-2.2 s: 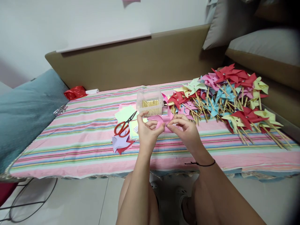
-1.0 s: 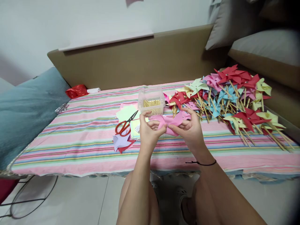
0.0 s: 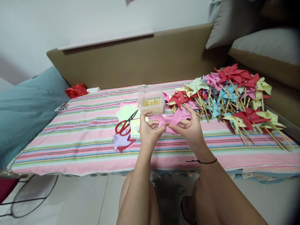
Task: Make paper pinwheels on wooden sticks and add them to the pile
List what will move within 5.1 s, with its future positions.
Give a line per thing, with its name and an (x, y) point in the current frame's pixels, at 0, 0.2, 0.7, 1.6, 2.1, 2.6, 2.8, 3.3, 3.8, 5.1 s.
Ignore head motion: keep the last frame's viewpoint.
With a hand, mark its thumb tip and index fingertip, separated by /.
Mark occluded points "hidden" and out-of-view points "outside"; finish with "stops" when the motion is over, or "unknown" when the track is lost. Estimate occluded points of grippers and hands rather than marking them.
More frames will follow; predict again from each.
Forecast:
pink paper pinwheel: (168, 122) (168, 123) (169, 124) (132, 119) (125, 124) (130, 121) (133, 120) (153, 119) (155, 124) (155, 125)
wooden stick: hidden hidden hidden hidden hidden (148, 100) (147, 94) (166, 119) (166, 122) (161, 121)
left hand: (168, 124)/(152, 114) (168, 123)/(153, 114) (172, 125)/(157, 114) (130, 120)/(125, 123) (122, 124)/(117, 126) (126, 120)/(123, 122) (131, 118)/(127, 119) (153, 118)/(144, 110) (158, 120)/(147, 109) (157, 121)/(142, 109)
right hand: (169, 124)/(181, 105) (170, 124)/(181, 108) (170, 125)/(177, 111) (149, 99)/(151, 100) (148, 107)/(150, 105) (146, 102)/(146, 102) (147, 97)/(146, 98) (168, 124)/(166, 123) (173, 127)/(167, 126) (174, 128)/(166, 125)

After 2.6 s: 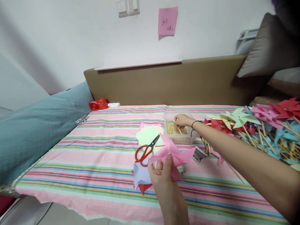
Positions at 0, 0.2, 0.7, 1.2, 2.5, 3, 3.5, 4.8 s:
pink paper pinwheel: (170, 154) (177, 155) (217, 165) (227, 177) (228, 180) (229, 181) (228, 186) (235, 184)
wooden stick: (177, 122) (183, 119) (228, 164) (238, 172) (234, 172) (247, 182) (250, 189) (263, 200)
left hand: (168, 154)/(159, 153) (177, 153)/(165, 150) (224, 166)/(194, 145) (242, 177)/(202, 145) (244, 179)/(197, 146) (242, 181)/(192, 140) (237, 181)/(197, 145) (240, 186)/(199, 145)
right hand: (174, 125)/(174, 125) (183, 123)/(182, 123) (238, 176)/(226, 169) (256, 186)/(239, 179) (262, 191)/(244, 181) (264, 195)/(254, 187) (267, 200)/(261, 193) (256, 197)/(244, 192)

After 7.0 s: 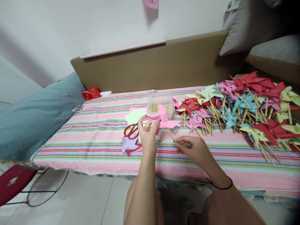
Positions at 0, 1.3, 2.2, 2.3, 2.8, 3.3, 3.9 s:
pink paper pinwheel: (160, 119) (167, 116) (169, 113) (168, 113) (167, 113) (158, 111) (160, 105)
wooden stick: (171, 136) (174, 134) (174, 131) (174, 130) (173, 131) (169, 128) (169, 122)
left hand: (161, 119)/(147, 115) (169, 123)/(157, 118) (169, 123)/(167, 126) (168, 123)/(166, 125) (181, 130)/(177, 126) (175, 126)/(171, 124) (175, 127)/(171, 126)
right hand: (173, 144)/(174, 144) (173, 143)/(176, 142) (174, 141)/(176, 141) (175, 140)/(176, 141) (174, 140)/(175, 141) (174, 139)/(175, 143) (175, 137)/(175, 138)

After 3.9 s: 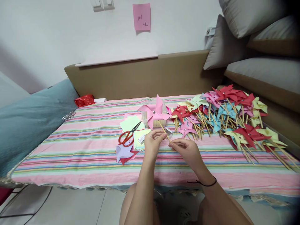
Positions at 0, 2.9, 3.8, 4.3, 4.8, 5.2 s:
pink paper pinwheel: (154, 112) (259, 130) stops
wooden stick: (164, 129) (274, 148) stops
pale yellow paper square: (140, 139) (140, 139) (140, 139) (141, 138) (138, 135) (139, 128)
small white packet: (142, 139) hidden (145, 137) (138, 135) (132, 133) (138, 135)
left hand: (169, 134)/(165, 132) (157, 129)/(153, 129) (144, 141)/(144, 137) (142, 135)/(141, 137) (136, 131)/(135, 133) (142, 136)/(140, 136)
right hand: (169, 143)/(169, 144) outside (156, 142)/(152, 139) (152, 145)/(149, 142) (153, 138)/(153, 144) (157, 131)/(155, 132)

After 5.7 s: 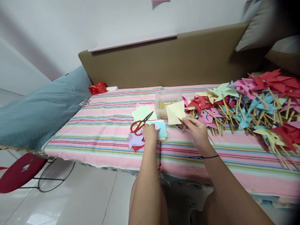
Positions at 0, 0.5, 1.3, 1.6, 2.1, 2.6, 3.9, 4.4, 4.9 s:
pale yellow paper square: (176, 112) (178, 114) (182, 122) (187, 121) (182, 126) (182, 126) (183, 127) stops
left hand: (159, 129)/(156, 126) (169, 110)/(176, 116) (182, 125)/(177, 123) (179, 126)/(172, 124) (184, 125)/(180, 124) (183, 125)/(180, 123) (188, 128)/(183, 122) (182, 120)/(176, 119) (175, 111)/(178, 117)
right hand: (182, 119)/(181, 118) (190, 119)/(189, 119) (194, 120)/(195, 122) (199, 120)/(200, 122) (194, 123)/(195, 122) (192, 123)/(191, 121) (188, 125)/(195, 116) (189, 124)/(196, 115) (189, 125)/(197, 114)

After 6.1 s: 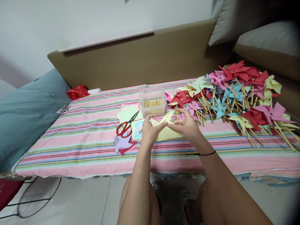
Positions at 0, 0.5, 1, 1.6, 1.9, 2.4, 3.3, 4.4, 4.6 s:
pale yellow paper square: (167, 126) (168, 127) (168, 126) (168, 126) (168, 127) (168, 126) (169, 126) (173, 123) (172, 123)
left hand: (169, 122)/(158, 117) (168, 122)/(157, 116) (168, 123)/(156, 115) (168, 123)/(156, 114) (168, 124)/(156, 114) (169, 124)/(158, 113) (170, 124)/(157, 116) (167, 124)/(167, 124) (169, 123)/(166, 123)
right hand: (167, 124)/(174, 111) (169, 123)/(176, 111) (169, 124)/(177, 110) (169, 124)/(177, 110) (169, 125)/(177, 111) (169, 124)/(176, 111) (169, 124)/(177, 111) (174, 121)/(180, 111) (172, 121)/(179, 111)

